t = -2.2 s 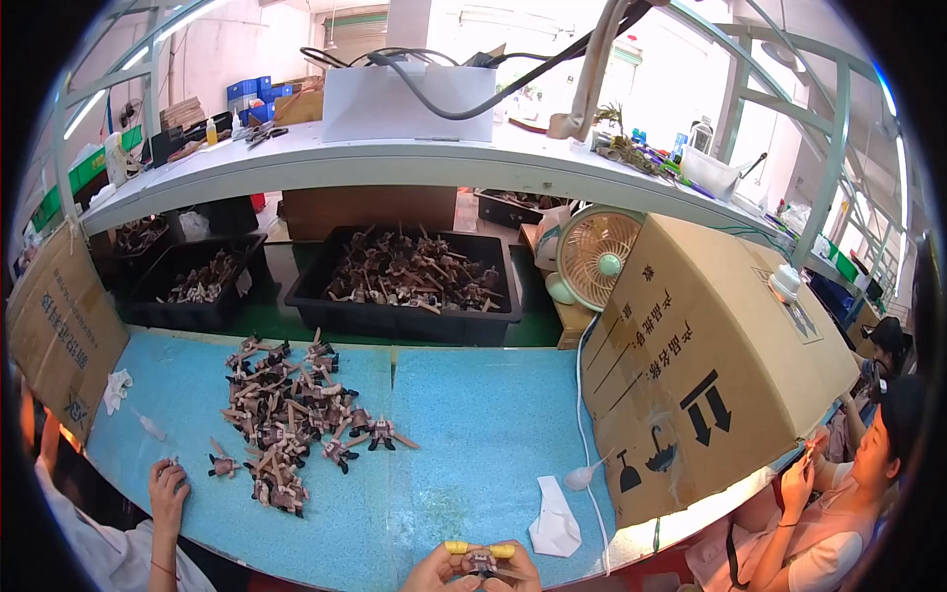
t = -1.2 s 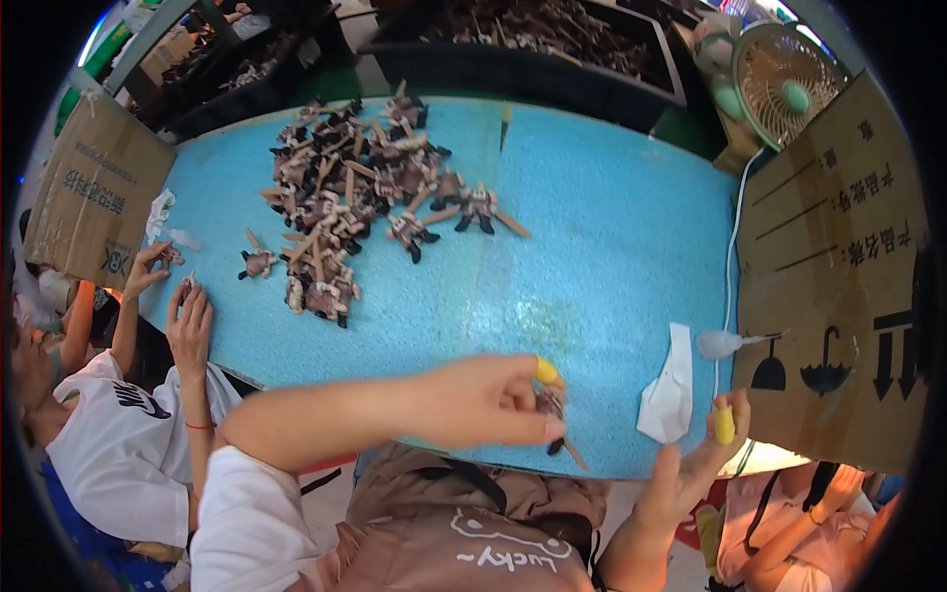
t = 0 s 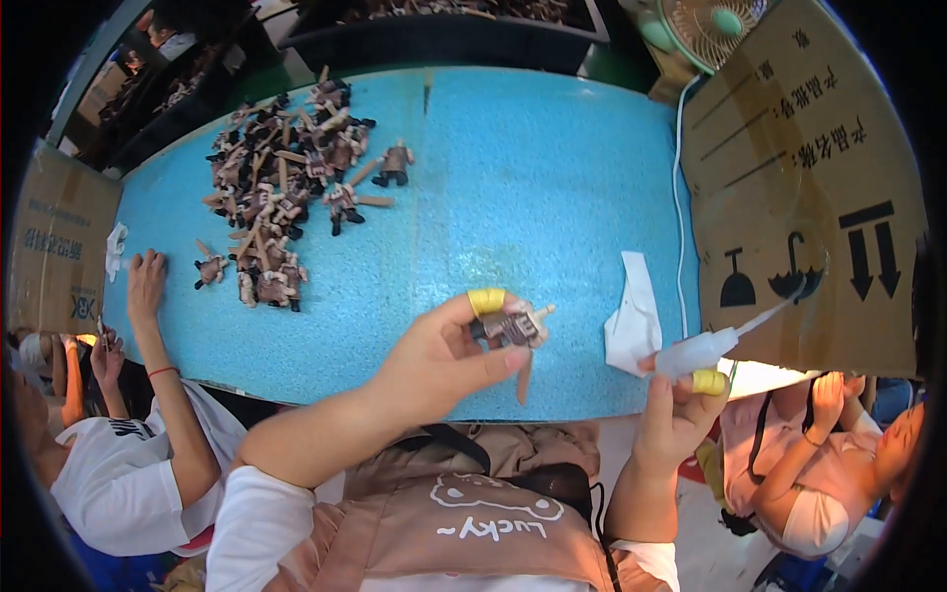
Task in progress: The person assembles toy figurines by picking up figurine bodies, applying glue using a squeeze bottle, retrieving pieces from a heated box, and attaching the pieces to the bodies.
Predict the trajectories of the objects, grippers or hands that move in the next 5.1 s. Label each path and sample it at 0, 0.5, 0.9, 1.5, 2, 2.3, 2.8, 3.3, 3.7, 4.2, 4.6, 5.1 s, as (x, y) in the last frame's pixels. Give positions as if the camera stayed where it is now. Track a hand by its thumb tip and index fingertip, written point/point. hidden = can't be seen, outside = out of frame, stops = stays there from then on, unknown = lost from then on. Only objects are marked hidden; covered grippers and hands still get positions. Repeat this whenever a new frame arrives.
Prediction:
brown toy figurine with sword: (507, 329) (538, 362) (552, 368) (552, 367) (550, 366) (548, 366) (543, 361) stops
translucent glue squeeze bottle: (692, 354) (619, 424) (613, 469) (608, 470) (604, 468) (612, 466) (616, 476) (611, 468) (619, 467) (625, 465) stops
left hand: (518, 359)/(523, 313) (540, 389)/(545, 342) (541, 396)/(555, 358) (539, 394)/(553, 356) (538, 394)/(551, 356) (537, 393)/(550, 357) (538, 389)/(546, 350) (532, 388)/(541, 355) (530, 390)/(541, 355) (531, 390)/(539, 355) (534, 388)/(539, 351) (539, 386)/(543, 347)
right hand: (645, 378)/(698, 354) (600, 441)/(625, 389) (596, 505)/(631, 467) (598, 501)/(626, 474) (595, 501)/(621, 476) (598, 500)/(628, 474) (604, 508)/(631, 479) (597, 507)/(625, 475) (611, 506)/(633, 469) (616, 489)/(639, 467) (623, 498)/(643, 471) (628, 484)/(650, 465)

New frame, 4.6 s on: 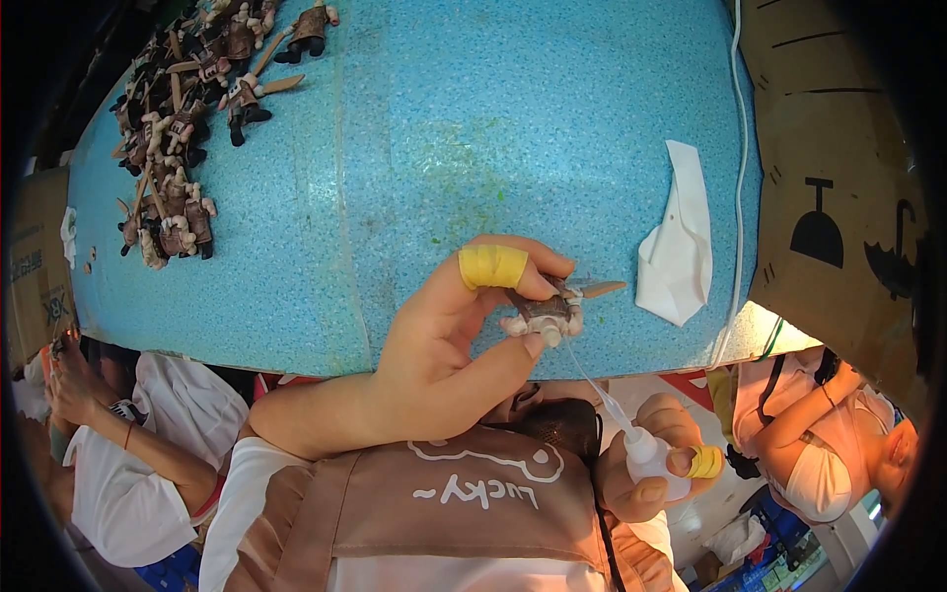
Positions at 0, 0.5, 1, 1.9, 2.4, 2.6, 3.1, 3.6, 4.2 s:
brown toy figurine with sword: (545, 312) (549, 308) (552, 314) (536, 306) (496, 274) (488, 266) (495, 271) (517, 291) (522, 346)
translucent glue squeeze bottle: (651, 459) (655, 456) (649, 458) (722, 387) (738, 171) (736, 180) stops
left hand: (532, 340)/(542, 288) (540, 339)/(548, 281) (537, 348)/(557, 288) (535, 343)/(542, 273) (495, 298)/(487, 232) (480, 286)/(476, 219) (485, 290)/(481, 221) (506, 319)/(513, 244) (517, 374)/(517, 292)
right hand: (639, 496)/(670, 460) (649, 481)/(679, 454) (635, 487)/(668, 458) (701, 415)/(725, 352) (722, 202)/(766, 185) (793, 328)/(823, 339) (775, 147)/(782, 127) (822, 189)/(824, 179) (853, 289)/(856, 277)

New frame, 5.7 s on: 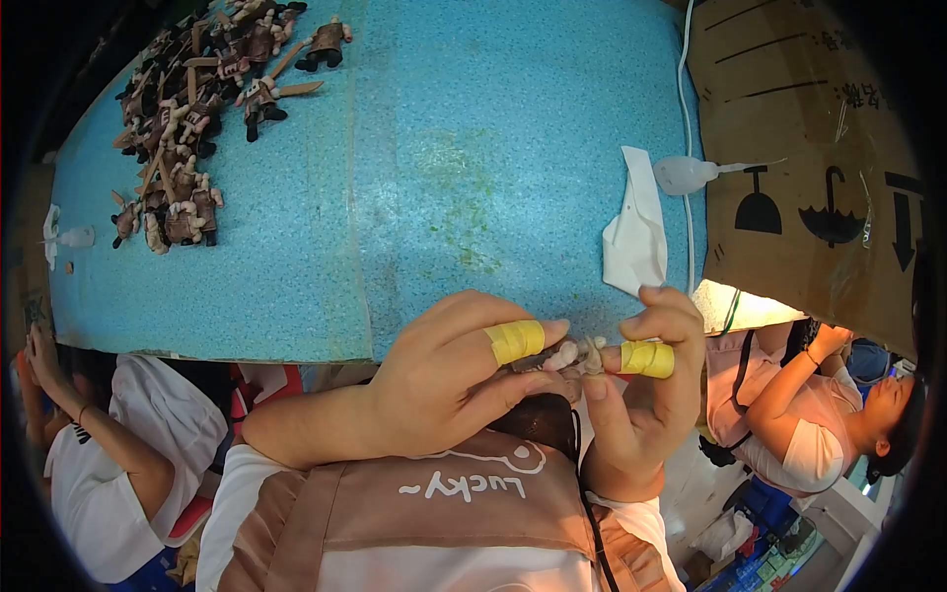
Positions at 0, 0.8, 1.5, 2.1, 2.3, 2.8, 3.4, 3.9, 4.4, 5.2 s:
brown toy figurine with sword: (553, 358) (554, 344) (539, 349) (539, 349) (537, 347) (543, 352) (548, 348) (550, 356) (555, 365) (555, 351)
small beige toy collar piece: (589, 355) (560, 374) (545, 380) (545, 375) (543, 368) (552, 371) (555, 318) (556, 328) (561, 337) (559, 342)
left hand: (535, 384)/(555, 327) (530, 395)/(548, 334) (523, 385)/(549, 355) (522, 380)/(545, 345) (518, 372)/(543, 340) (532, 372)/(549, 319) (532, 401)/(540, 287) (525, 429)/(536, 313) (544, 428)/(550, 316) (545, 402)/(553, 272)
right hand: (578, 376)/(607, 354) (546, 386)/(575, 386) (552, 379)/(569, 345) (552, 374)/(569, 343) (553, 372)/(567, 342) (558, 363)/(572, 326) (521, 404)/(573, 310) (532, 419)/(578, 309) (535, 429)/(582, 323) (549, 376)/(585, 330)

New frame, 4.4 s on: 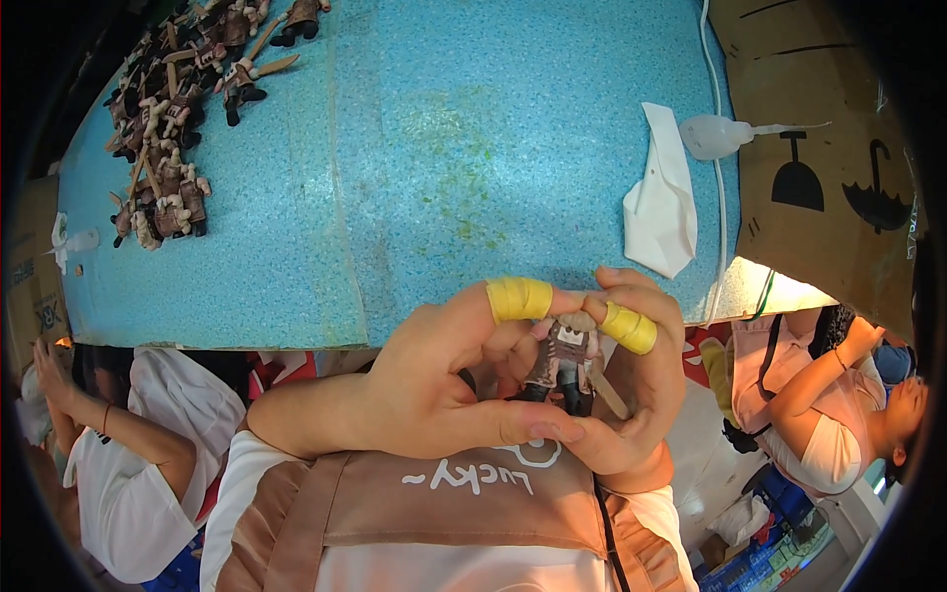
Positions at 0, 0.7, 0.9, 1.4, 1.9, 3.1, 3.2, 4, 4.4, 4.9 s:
brown toy figurine with sword: (567, 355) (568, 338) (547, 338) (531, 368) (536, 344) (551, 383) (550, 387) (563, 374) (537, 399) outside
white tissue: (660, 201) (660, 201) (660, 201) (662, 196) (580, 284) (637, 203) stops
small beige toy collar piece: (574, 323) (572, 328) (544, 329) (529, 402) (542, 376) (555, 405) (554, 407) (557, 385) (539, 417) hidden
left hand: (551, 428)/(562, 298) (553, 399)/(565, 246) (533, 360)/(568, 252) (516, 399)/(559, 283) (536, 387)/(572, 278) (547, 397)/(620, 324) (546, 398)/(619, 334) (541, 380)/(614, 315) (545, 410)/(598, 342) outside
right hand: (543, 426)/(598, 307) (561, 366)/(602, 314) (550, 358)/(596, 319) (649, 247)/(670, 213) (567, 388)/(574, 361) (654, 282)/(713, 233) (664, 348)/(738, 262) (563, 385)/(596, 309) (624, 387)/(673, 284) (669, 204)/(715, 160)

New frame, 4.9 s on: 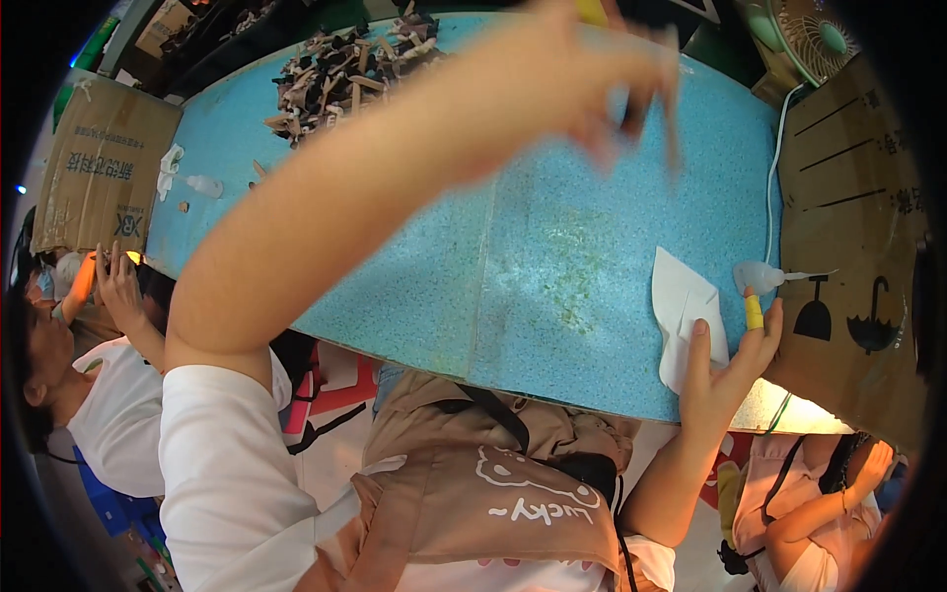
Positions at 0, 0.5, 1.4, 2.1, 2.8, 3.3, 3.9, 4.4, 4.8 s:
brown toy figurine with sword: (487, 117) (478, 115) (606, 366) (598, 366) (598, 371) (600, 368) (602, 367) (603, 365) (598, 358)
translucent glue squeeze bottle: (756, 277) (757, 276) (649, 514) (636, 508) (642, 514) (646, 514) (651, 510) stops
left hand: (673, 82)/(615, 56) (498, 146)/(472, 113) (593, 401)/(622, 351) (594, 393)/(621, 348) (590, 396)/(618, 350) (590, 392)/(618, 348) (588, 393)/(617, 351) (589, 387)/(615, 347) (584, 386)/(613, 342)
right hand: (710, 325)/(751, 293) (718, 301)/(746, 263) (610, 532)/(670, 500) (608, 529)/(650, 520) (608, 528)/(650, 524) (614, 534)/(655, 524) (615, 536)/(662, 519) (618, 543)/(666, 522) (622, 534)/(667, 518)

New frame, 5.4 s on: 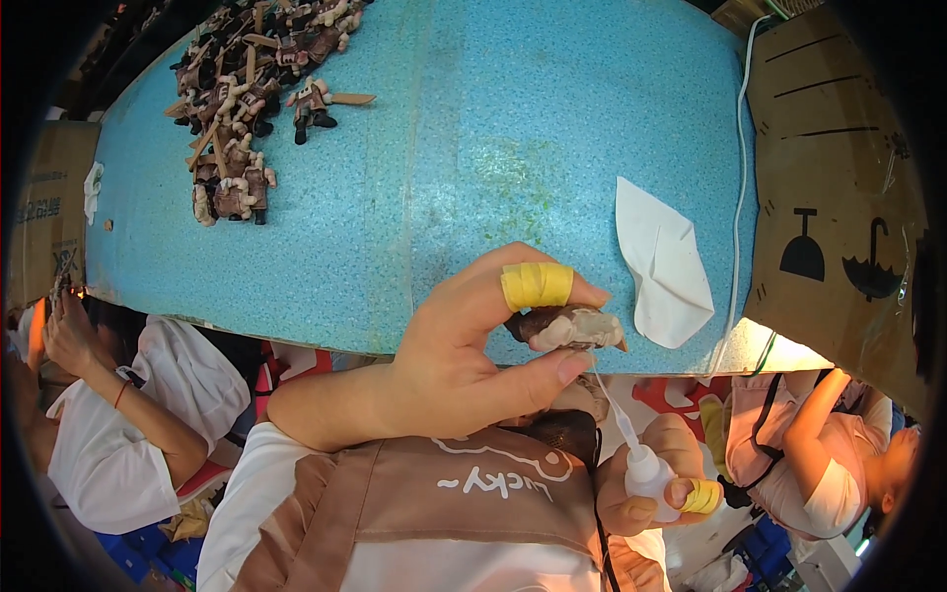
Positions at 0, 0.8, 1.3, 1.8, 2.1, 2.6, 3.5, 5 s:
brown toy figurine with sword: (567, 327) (528, 304) (530, 296) (544, 286) (565, 305) (582, 347) (572, 390) (604, 393)
translucent glue squeeze bottle: (650, 478) (708, 262) (735, 221) (731, 210) stops
left hand: (560, 363)/(587, 299) (538, 339)/(548, 274) (535, 337)/(545, 267) (551, 322)/(544, 235) (567, 339)/(564, 258) (581, 367)/(598, 307) (558, 439)/(607, 377) (589, 414)/(633, 365)
right hand: (619, 514)/(664, 485) (737, 242)/(748, 224) (718, 231)/(749, 207) (781, 329)/(822, 336) (804, 251)/(807, 250) (788, 399)/(790, 362) (610, 427)/(654, 355) (618, 421)/(681, 434)

